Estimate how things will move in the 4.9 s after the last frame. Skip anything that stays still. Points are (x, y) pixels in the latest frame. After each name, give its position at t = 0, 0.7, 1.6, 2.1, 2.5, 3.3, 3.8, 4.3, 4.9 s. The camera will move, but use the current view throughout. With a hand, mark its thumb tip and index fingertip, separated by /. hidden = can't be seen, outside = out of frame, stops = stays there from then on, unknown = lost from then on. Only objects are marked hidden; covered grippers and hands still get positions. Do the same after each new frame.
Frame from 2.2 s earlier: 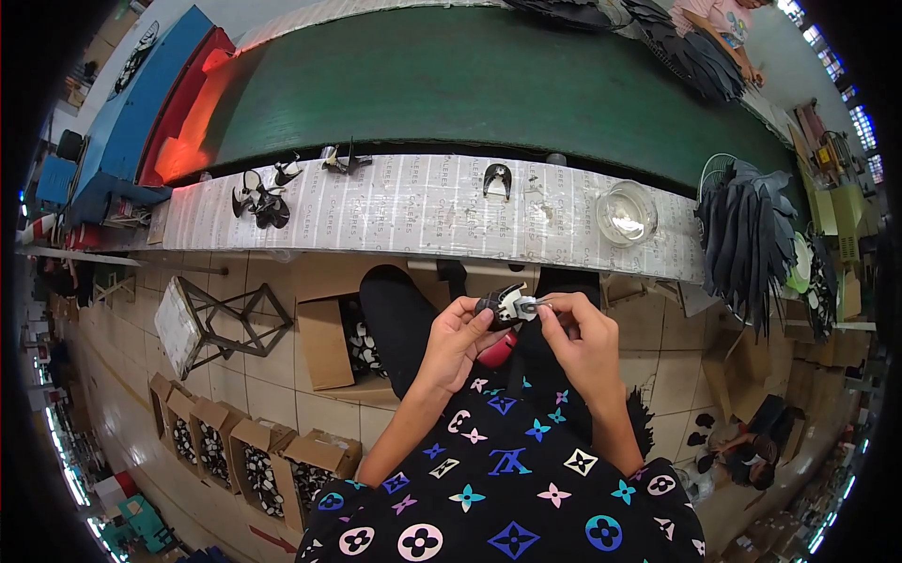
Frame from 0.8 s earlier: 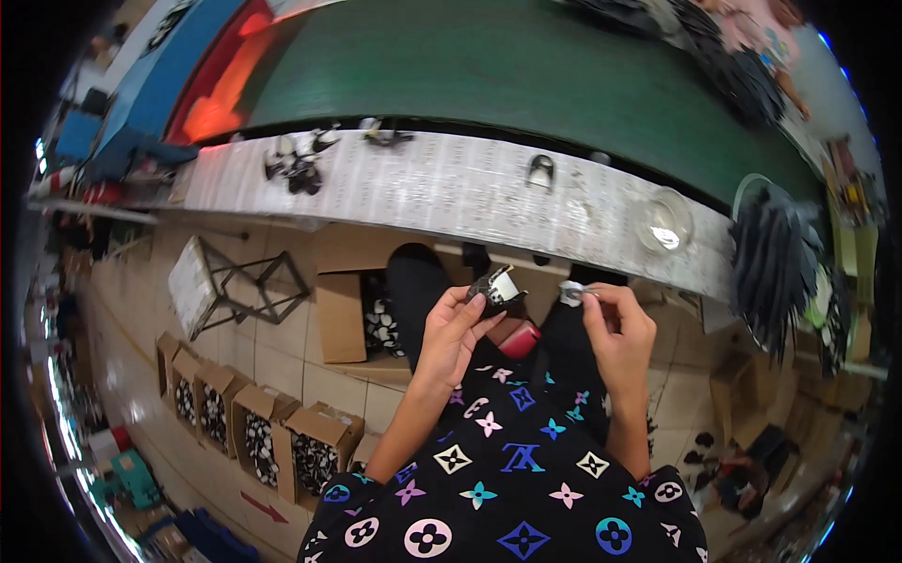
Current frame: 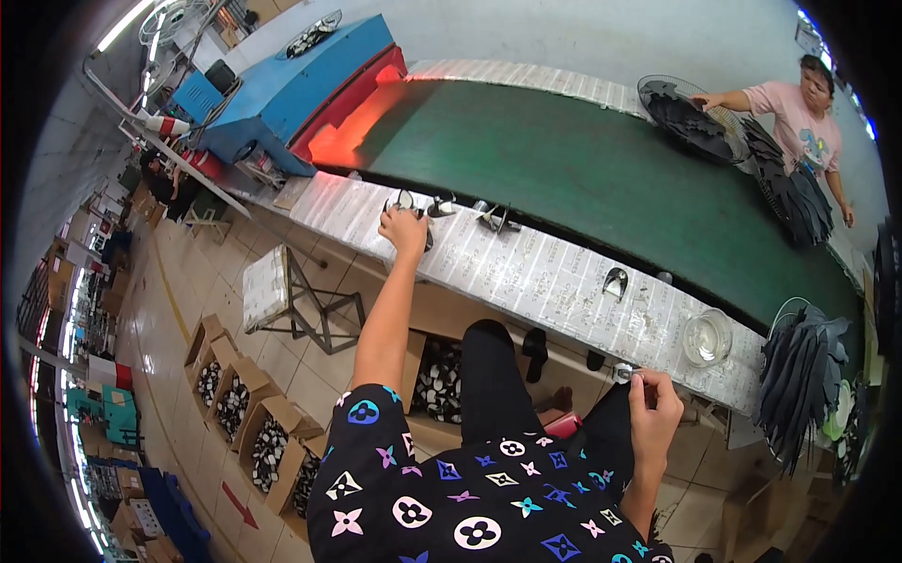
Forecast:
metal clip with white wiping pad: (623, 373) (621, 370) (604, 380) (612, 386) (609, 377) (627, 376) (613, 377) (623, 379) (606, 382)
black and white plastic shell: (403, 203) (550, 343) (590, 374) (591, 375) (592, 377) (594, 378) (597, 381) (594, 376) (593, 374)
left hand: (428, 217)/(412, 217) (540, 359)/(541, 347) (573, 380)/(580, 380) (574, 380)/(581, 380) (577, 384)/(583, 382) (573, 382)/(582, 383) (577, 384)/(584, 385) (573, 379)/(581, 383) (573, 374)/(583, 378)
right hand: (639, 378)/(641, 382) (637, 380)/(638, 379) (609, 392)/(616, 389) (631, 391)/(631, 389) (621, 386)/(626, 382) (634, 386)/(643, 382) (625, 385)/(631, 383) (634, 387)/(642, 385) (616, 392)/(621, 389)

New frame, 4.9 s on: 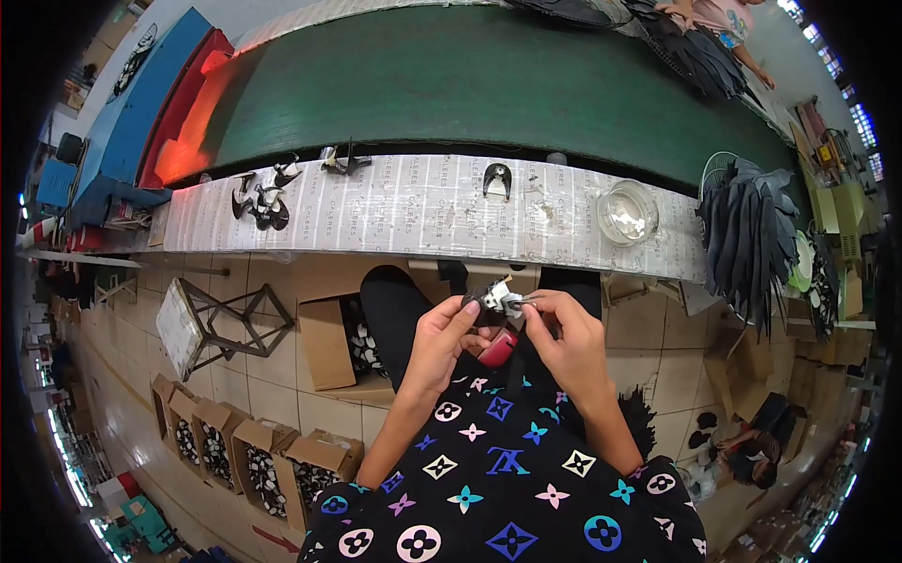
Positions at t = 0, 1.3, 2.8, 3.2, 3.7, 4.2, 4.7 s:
metal clip with white wiping pad: (513, 304) (510, 286) (502, 287) (500, 296) (505, 303) (502, 296) (501, 294)
black and white plastic shell: (241, 203) (241, 203) (470, 283) (479, 294) (478, 300) stops
left hand: (472, 305)/(487, 304) (280, 285)/(268, 280) (457, 292)/(465, 285) (470, 303)/(476, 295) (467, 307)/(475, 299) (469, 311)/(473, 303) (474, 313)/(478, 305)
right hand: (530, 313)/(534, 306) (528, 286)/(533, 286) (518, 302)/(525, 293) (514, 311)/(520, 305) (526, 307)/(528, 308) (523, 304)/(528, 297) (519, 304)/(524, 296)

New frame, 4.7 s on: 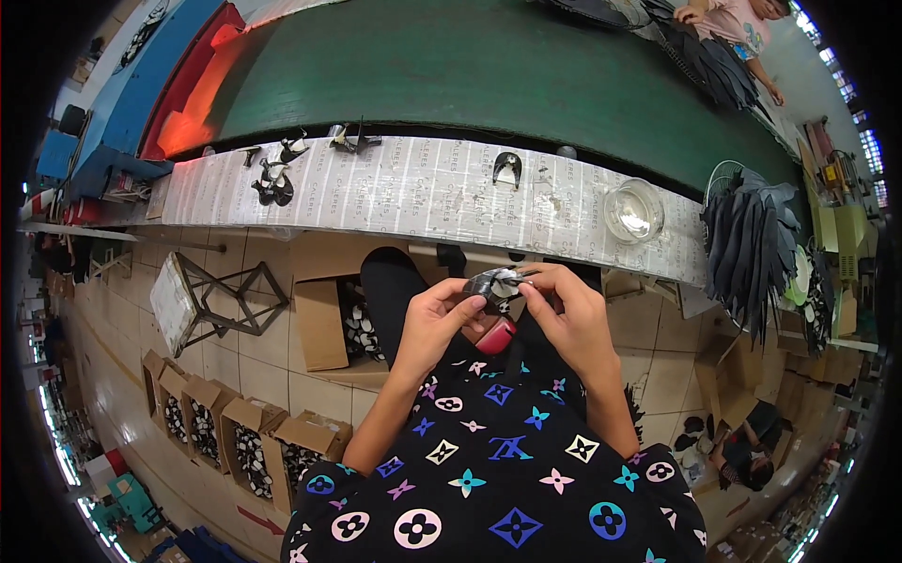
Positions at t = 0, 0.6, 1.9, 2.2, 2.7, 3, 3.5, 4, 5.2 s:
metal clip with white wiping pad: (509, 280) (542, 276) (523, 281) (537, 276) (477, 259) (374, 179) (371, 186) (378, 182) (503, 293)
black and white plastic shell: (490, 287) (493, 287) (493, 279) (489, 281) (335, 311) hidden hidden hidden hidden
black and white plastic shell: (251, 155) (251, 155) (251, 155) (251, 155) (251, 155) (251, 155) (231, 153) (295, 276) (488, 287)
left hand: (479, 299)/(483, 291) (472, 294)/(480, 290) (468, 286)/(481, 285) (466, 286)/(479, 287) (349, 330)/(341, 319) (268, 282)/(251, 272) (246, 162)/(240, 156) (276, 280)/(287, 273) (472, 293)/(474, 284)
right hand: (526, 292)/(531, 284) (559, 284)/(568, 281) (535, 292)/(545, 287) (551, 286)/(559, 280) (493, 253)/(497, 255) (386, 164)/(391, 174) (383, 170)/(387, 179) (388, 168)/(391, 176) (518, 303)/(525, 297)

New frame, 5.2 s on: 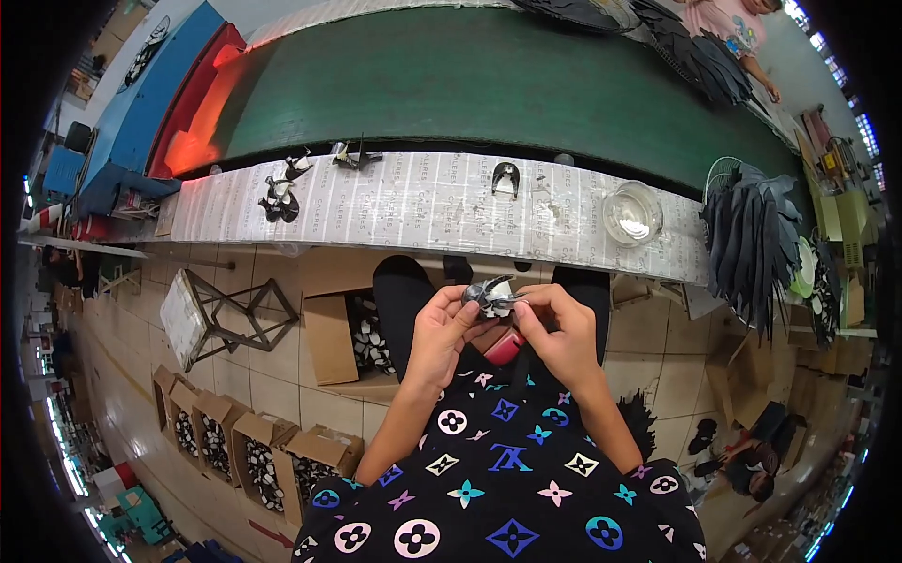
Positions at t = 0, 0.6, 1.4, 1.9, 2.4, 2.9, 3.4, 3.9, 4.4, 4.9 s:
metal clip with white wiping pad: (503, 300) (508, 299) (524, 285) (592, 293) (583, 296) (576, 290) (512, 307) stops
black and white plastic shell: (489, 296) (490, 297) (496, 299) (507, 383) (501, 414) (502, 345) (495, 303) stops
left hand: (473, 301)/(475, 293) (472, 304)/(473, 294) (478, 306)/(477, 294) (474, 361)/(505, 348) (478, 380)/(524, 377) (456, 325)/(486, 316) (466, 302)/(470, 303) stops
right hand: (518, 310)/(524, 303) (524, 307)/(531, 299) (537, 293)/(545, 288) (622, 288)/(616, 289) (610, 289)/(606, 290) (604, 288)/(600, 288) (529, 310)/(532, 305) stops

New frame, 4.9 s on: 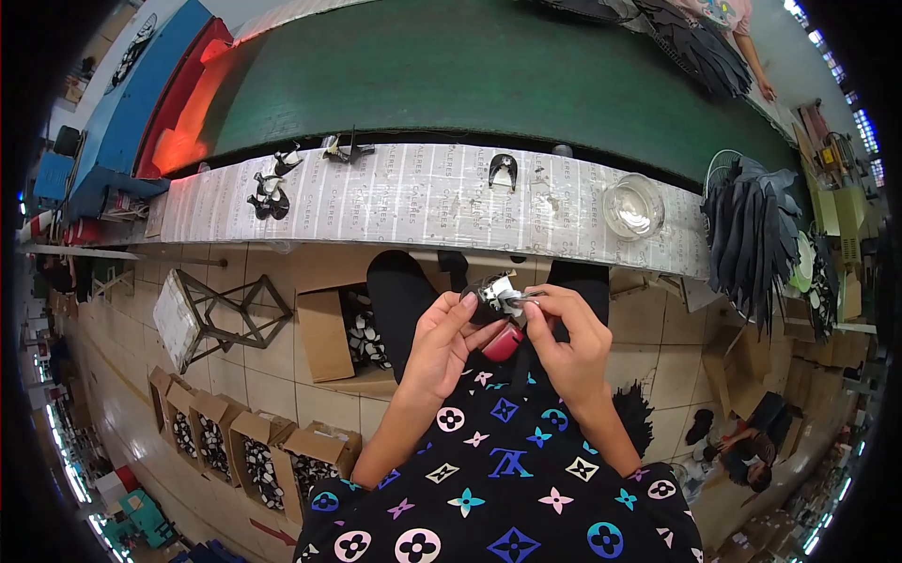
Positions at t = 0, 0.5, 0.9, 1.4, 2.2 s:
metal clip with white wiping pad: (513, 300) (543, 271) (513, 275) (540, 275) (504, 268)
black and white plastic shell: (492, 298) (423, 297) hidden hidden hidden
black and white plastic shell: (268, 186) (268, 186) (268, 186) (266, 183) (447, 261)
left hand: (464, 298)/(472, 303) (404, 305)/(408, 303) (319, 322)/(305, 323) (274, 179)/(265, 177) (430, 269)/(439, 260)
right hand: (535, 309)/(539, 302) (566, 275)/(563, 271) (536, 275)/(535, 278) (564, 277)/(563, 280) (530, 273)/(527, 270)

